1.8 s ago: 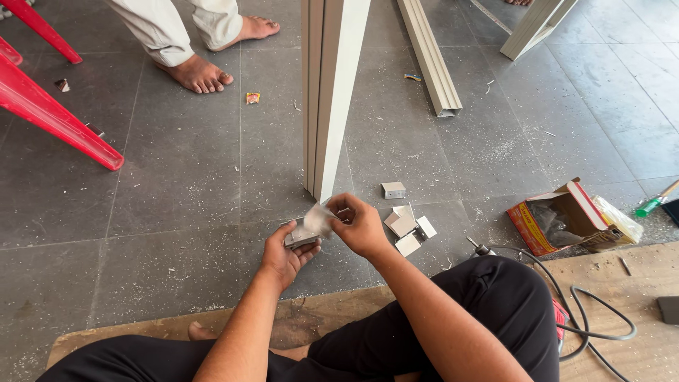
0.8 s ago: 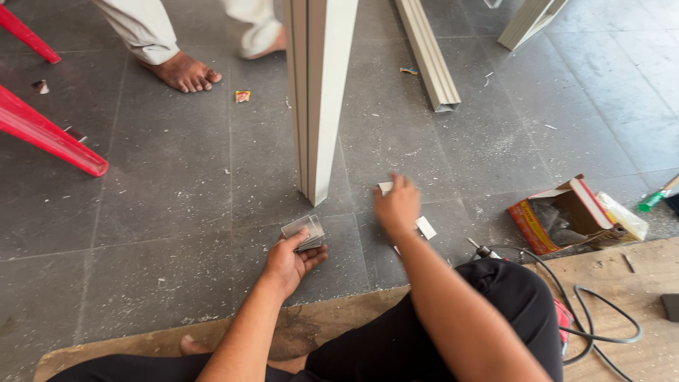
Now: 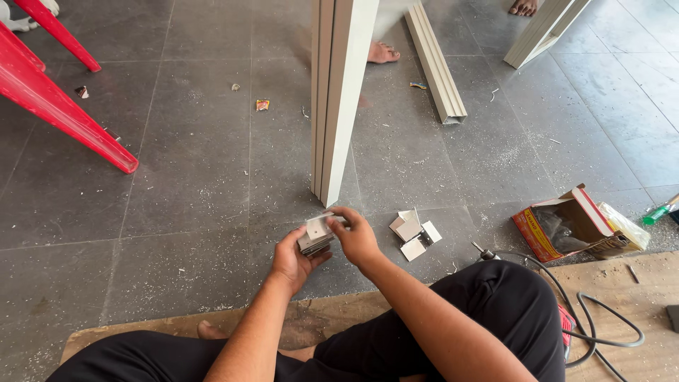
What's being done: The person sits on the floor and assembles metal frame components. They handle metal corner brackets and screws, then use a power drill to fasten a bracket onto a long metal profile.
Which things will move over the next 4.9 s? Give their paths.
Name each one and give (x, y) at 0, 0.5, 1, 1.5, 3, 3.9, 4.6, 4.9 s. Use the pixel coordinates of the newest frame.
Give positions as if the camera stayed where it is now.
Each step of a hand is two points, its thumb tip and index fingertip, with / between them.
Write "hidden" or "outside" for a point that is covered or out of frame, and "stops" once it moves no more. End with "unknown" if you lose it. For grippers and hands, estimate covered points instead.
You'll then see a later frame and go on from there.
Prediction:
stack of metal corner brackets: (315, 238) (309, 242) (306, 240) (315, 238) (312, 235) (315, 232) (306, 231) (297, 227)
metal corner bracket: (319, 226) (308, 238) (305, 234) hidden hidden hidden hidden hidden
metal corner bracket: (408, 229) (408, 229) (381, 217) (339, 226) (340, 210) (313, 225) hidden hidden
metal corner bracket: (405, 218) (405, 218) (405, 218) (405, 218) (405, 218) (405, 218) (306, 222) (294, 221)
metal corner bracket: (431, 231) (431, 231) (431, 231) (431, 231) (431, 231) (431, 231) (431, 231) (407, 206)
left hand: (302, 227)/(317, 228) (307, 239)/(306, 231) (304, 237)/(302, 232) (308, 235)/(316, 226) (306, 235)/(308, 230) (307, 235)/(310, 227) (299, 224)/(304, 219) (293, 224)/(299, 223)
right hand: (329, 221)/(328, 213) (340, 230)/(342, 211) (387, 226)/(380, 211) (345, 227)/(342, 216) (353, 209)/(349, 211) (367, 204)/(363, 193) (339, 237)/(317, 219) (408, 212)/(413, 202)

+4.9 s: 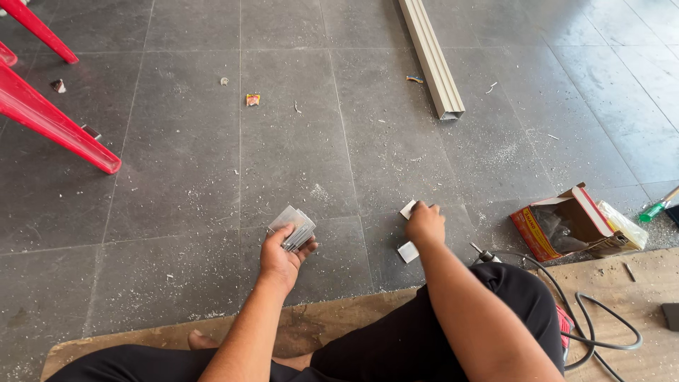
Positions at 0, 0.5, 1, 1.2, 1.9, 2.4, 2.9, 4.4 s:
stack of metal corner brackets: (294, 228) (302, 236) (298, 230) (301, 232) (311, 231) (320, 228) (327, 235) (325, 235)
metal corner bracket: (408, 209) (311, 218) (295, 214) (301, 219) hidden hidden hidden hidden
metal corner bracket: (408, 251) (408, 251) (404, 260) (370, 192) (311, 220) hidden hidden hidden
left hand: (289, 226)/(296, 224) (286, 222)/(300, 220) (291, 222)/(298, 219) (296, 227)/(295, 224) (293, 228)/(307, 223) (313, 237)/(315, 224) (325, 254)/(314, 221) (325, 248)/(311, 223)
right hand: (407, 212)/(412, 202) (307, 245)/(306, 230) (394, 236)/(404, 229) (362, 209)/(374, 180) (337, 238)/(316, 225) (320, 239)/(322, 212) (337, 248)/(324, 216) (334, 188)/(337, 172)

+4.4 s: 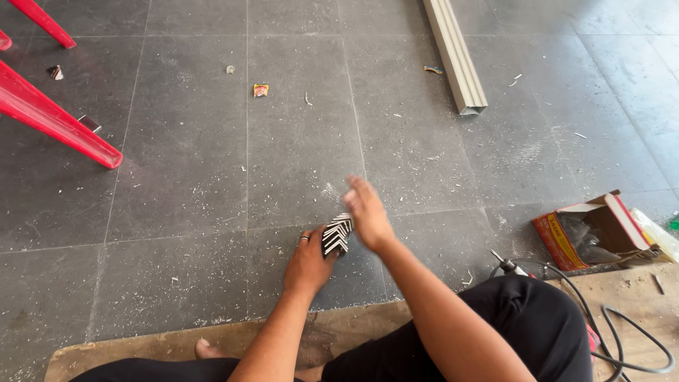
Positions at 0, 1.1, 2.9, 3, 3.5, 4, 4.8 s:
stack of metal corner brackets: (336, 236) (333, 232) (345, 225) (341, 225) (345, 226) (358, 275) (569, 259)
left hand: (337, 250)/(322, 223) (327, 240)/(324, 222) (330, 209)/(323, 216) (329, 212)/(323, 218) (330, 227)/(321, 228) (250, 233)/(242, 226) (191, 217)/(172, 203)
right hand: (347, 189)/(350, 170) (341, 225)/(340, 218) (336, 216)/(344, 217) (336, 222)/(345, 221) (340, 224)/(350, 222) (355, 263)/(333, 245) (519, 235)/(508, 221)

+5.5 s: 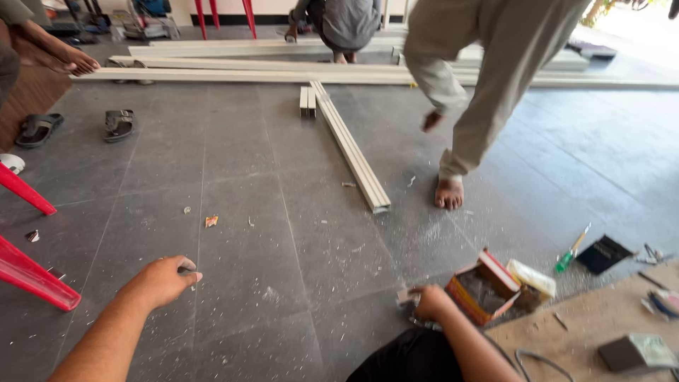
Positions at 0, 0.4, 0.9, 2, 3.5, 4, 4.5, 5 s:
stack of metal corner brackets: (408, 300) (375, 327) (375, 327) (376, 304) (350, 289) stops
left hand: (197, 276)/(188, 267) (165, 325)/(161, 317) (175, 332)/(172, 319) (372, 330)/(367, 307) (334, 312)/(332, 309) (339, 301)/(332, 305) (335, 299)/(333, 303) (333, 299)/(332, 304)
right hand: (416, 316)/(409, 295) (389, 319)/(385, 303) (424, 284)/(428, 283) (389, 324)/(382, 305) (359, 320)/(350, 292) (361, 300)/(355, 287) (369, 307)/(360, 294) (367, 304)/(361, 293)

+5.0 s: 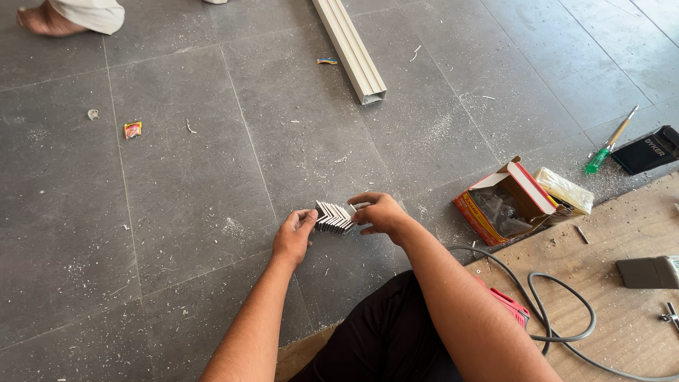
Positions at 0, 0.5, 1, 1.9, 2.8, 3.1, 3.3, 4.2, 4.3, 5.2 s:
stack of metal corner brackets: (334, 218) (334, 217) (334, 216) (334, 218) (333, 219) (333, 219) (333, 219) (330, 220) (329, 219) (320, 212)
left hand: (315, 212)/(313, 214) (314, 211)/(312, 215) (315, 211)/(313, 215) (315, 212)/(312, 214) (315, 212)/(312, 215) (316, 212)/(312, 215) (316, 213)/(313, 216) (316, 214)/(313, 216) (317, 213)/(312, 216) (301, 208)/(311, 213)
right hand: (357, 219)/(349, 203) (359, 222)/(348, 203) (353, 221)/(347, 208) (349, 217)/(346, 198) (341, 217)/(340, 193) (339, 215)/(339, 191) (338, 215)/(338, 190) (328, 212)/(338, 175) (327, 213)/(337, 175) (341, 233)/(321, 215)

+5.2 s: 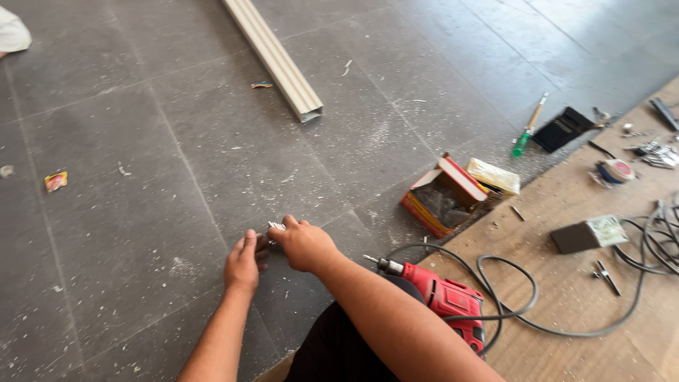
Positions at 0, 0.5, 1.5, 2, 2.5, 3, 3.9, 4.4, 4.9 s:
stack of metal corner brackets: (274, 232) (313, 208) (329, 221) stops
yellow screw box: (493, 180) (493, 180) (495, 169) (504, 166) (528, 128) (149, 292) (115, 357) (128, 351) (124, 345)
left hand: (249, 232)/(262, 235) (274, 255)/(276, 238) (226, 271)/(224, 256) (238, 267)/(236, 251) (238, 282)/(235, 268) outside outside/(89, 341) outside/(97, 343) outside/(87, 341)
right hand: (292, 251)/(269, 236) (314, 218)/(317, 184) (501, 183)/(509, 168) (516, 177)/(529, 164) (554, 131)/(557, 101) (168, 270)/(139, 255) (131, 375)/(132, 363) outside/(142, 361) (137, 377)/(144, 358)

